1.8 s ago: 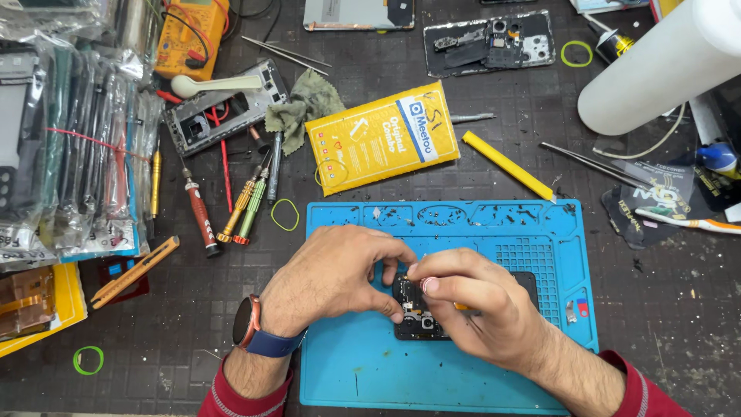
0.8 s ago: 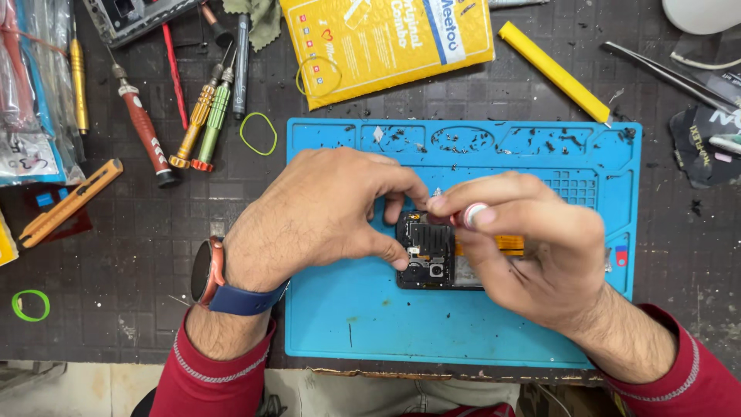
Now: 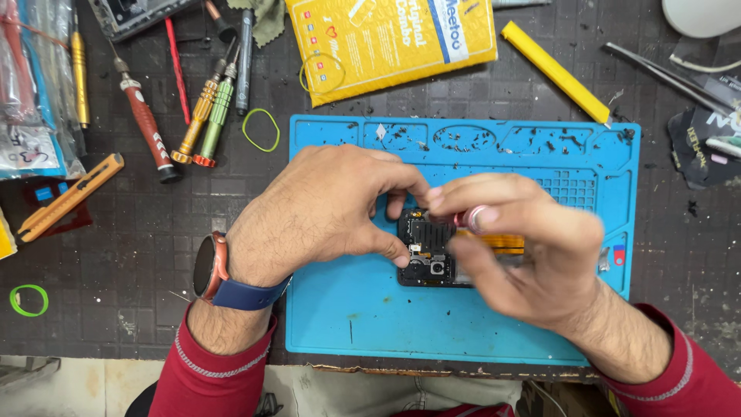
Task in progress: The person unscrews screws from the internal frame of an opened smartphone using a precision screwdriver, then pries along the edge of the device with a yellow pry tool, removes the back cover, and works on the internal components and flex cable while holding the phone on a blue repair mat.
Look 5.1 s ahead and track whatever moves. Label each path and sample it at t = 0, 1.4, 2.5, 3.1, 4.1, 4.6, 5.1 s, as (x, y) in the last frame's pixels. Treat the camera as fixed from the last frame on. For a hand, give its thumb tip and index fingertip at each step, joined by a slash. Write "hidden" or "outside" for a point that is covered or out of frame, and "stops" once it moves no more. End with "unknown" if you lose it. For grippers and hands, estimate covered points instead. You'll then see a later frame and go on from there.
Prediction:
pink precision screwdriver: (460, 218) (506, 201) (461, 228) (429, 236) (436, 225) (438, 223) (441, 222)
left hand: (400, 265)/(420, 205) (432, 211)/(430, 200) (422, 174)/(419, 164) (394, 237)/(409, 205) (395, 237)/(408, 208) (396, 238)/(404, 205) (399, 241)/(408, 205)
right hand: (455, 238)/(481, 218) (517, 193)/(589, 176) (452, 232)/(485, 221) (419, 252)/(441, 249) (424, 238)/(452, 224) (444, 228)/(459, 223) (428, 231)/(456, 220)

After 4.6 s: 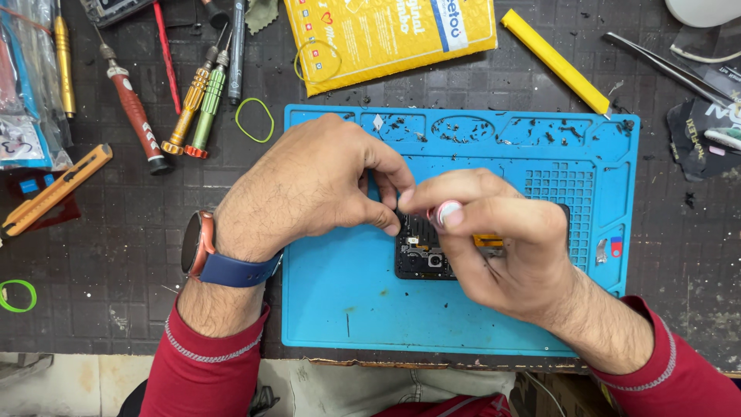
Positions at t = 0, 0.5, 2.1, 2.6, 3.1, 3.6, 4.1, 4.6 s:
pink precision screwdriver: (435, 214) (438, 213) (521, 175) (457, 210) (446, 219) (449, 221) (433, 251) (437, 263)
left hand: (392, 230)/(400, 197) (396, 233)/(404, 197) (424, 181)/(420, 169) (453, 146)/(456, 113) (448, 152)/(452, 123) (448, 154)/(452, 122) stops
right hand: (440, 220)/(456, 214) (425, 223)/(453, 211) (503, 176)/(582, 158) (451, 219)/(497, 183) (442, 232)/(477, 193) (446, 233)/(470, 193) (423, 268)/(446, 252) (428, 264)/(446, 266)

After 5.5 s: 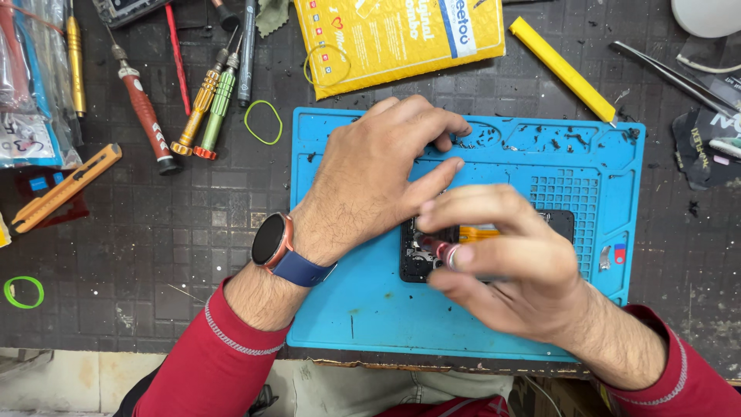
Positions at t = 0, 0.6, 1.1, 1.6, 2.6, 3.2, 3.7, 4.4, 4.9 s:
opened black smartphone: (484, 244) (484, 244) (484, 244) (484, 244) (478, 142) (559, 151) (453, 143) (462, 136) (460, 135)
pink precision screwdriver: (440, 249) (457, 238) (490, 225) (654, 67) (664, 75) stops
left hand: (455, 167)/(458, 133) (456, 160)/(461, 132) (434, 145)/(459, 129) (488, 290)/(479, 206) (452, 223)/(443, 128) (342, 133)/(496, 141) (504, 222)/(455, 107) (483, 194)/(444, 99) (476, 195)/(435, 96)
right hand: (440, 263)/(459, 254) (450, 246)/(477, 223) (489, 219)/(538, 195) (655, 86)/(660, 38) (563, 197)/(643, 109) (574, 173)/(639, 143) (494, 250)/(508, 187) (491, 216)/(490, 180) (491, 205)/(496, 185)

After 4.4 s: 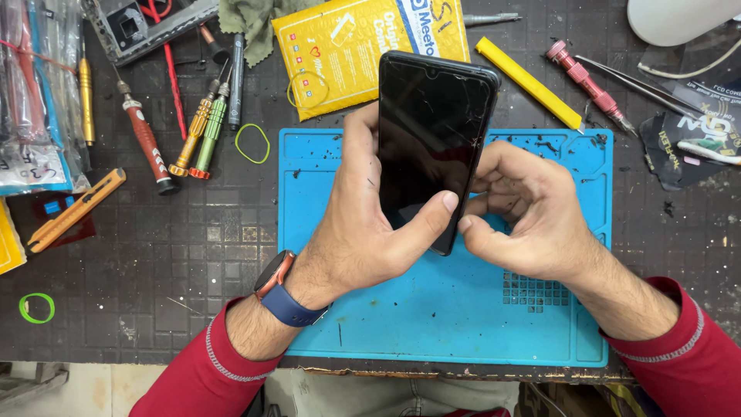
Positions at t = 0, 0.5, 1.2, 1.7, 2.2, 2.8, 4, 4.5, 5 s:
opened black smartphone: (433, 148) (432, 147) (474, 230) (456, 238) (412, 234) (431, 258) (435, 270) stops
yellow utility knife: (529, 82) (529, 82) (529, 82) (529, 82) (529, 82) (613, 49) (608, 149) (607, 152) (601, 230)
left hand: (447, 201)/(405, 115) (442, 202)/(400, 112) (451, 249)/(432, 156) (432, 253)/(449, 159) (394, 293)/(490, 154) (381, 204)/(512, 215) (403, 191)/(486, 215) (404, 187)/(495, 221) (404, 185)/(495, 212)
right hand: (465, 222)/(461, 188) (465, 212)/(468, 192) (460, 263)/(457, 219) (527, 210)/(511, 181) (571, 109)/(591, 99) (622, 84)/(626, 75) (572, 163)/(560, 160) (556, 170)/(550, 166) (528, 210)/(529, 198)

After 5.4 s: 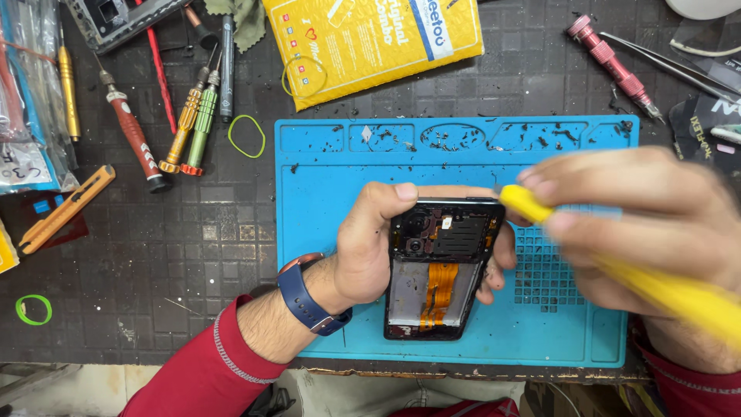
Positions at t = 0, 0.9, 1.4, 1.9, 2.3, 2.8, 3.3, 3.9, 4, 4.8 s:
opened black smartphone: (440, 269) (388, 284) (391, 286) (386, 286) (386, 287) (399, 262) (410, 259) (402, 290) (401, 287) (380, 177)
yellow utility knife: (631, 272) (489, 217) (478, 227) (572, 110) (570, 112) (604, 171) (674, 61) (640, 64) stops
left hand: (411, 182)/(504, 219) (441, 187)/(480, 247) (445, 188)/(484, 251) (446, 197)/(465, 244) (448, 196)/(465, 244) (426, 155)/(468, 200) (414, 129)/(452, 181) (420, 139)/(474, 200) (376, 106)/(473, 181) (354, 132)/(309, 95)
right hand: (554, 238)/(549, 212) (486, 257)/(492, 251) (503, 252)/(505, 243) (586, 150)/(580, 141) (575, 147)/(583, 133) (554, 178)/(569, 139) (655, 91)/(666, 64) (472, 253)/(477, 241) (499, 234)/(515, 224) (457, 260)/(453, 212)

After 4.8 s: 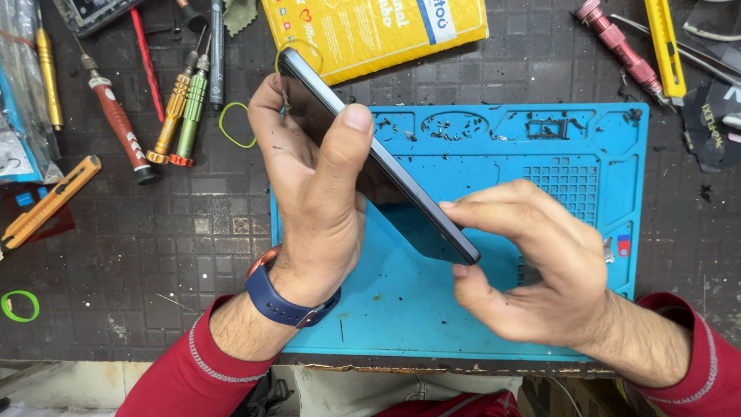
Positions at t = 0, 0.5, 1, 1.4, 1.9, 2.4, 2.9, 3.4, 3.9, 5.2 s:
opened black smartphone: (380, 168) (380, 164) (385, 179) (388, 175) (385, 179) (374, 180) (380, 193) (393, 193) (447, 218) (460, 239)
left hand: (351, 120)/(304, 81) (346, 117)/(310, 86) (335, 125)/(315, 102) (332, 121)/(321, 103) (341, 133)/(319, 109) (365, 153)/(285, 96) (410, 182)/(314, 96) (447, 200)/(351, 115) (457, 235)/(415, 143) (503, 273)/(455, 152)
right hand: (459, 255)/(456, 205) (469, 243)/(464, 200) (483, 249)/(477, 211) (489, 242)/(489, 205) (488, 264)/(500, 231) (480, 279)/(494, 261) (464, 295)/(439, 236) (472, 276)/(471, 261) (498, 263)/(485, 220) (547, 186)/(524, 171)

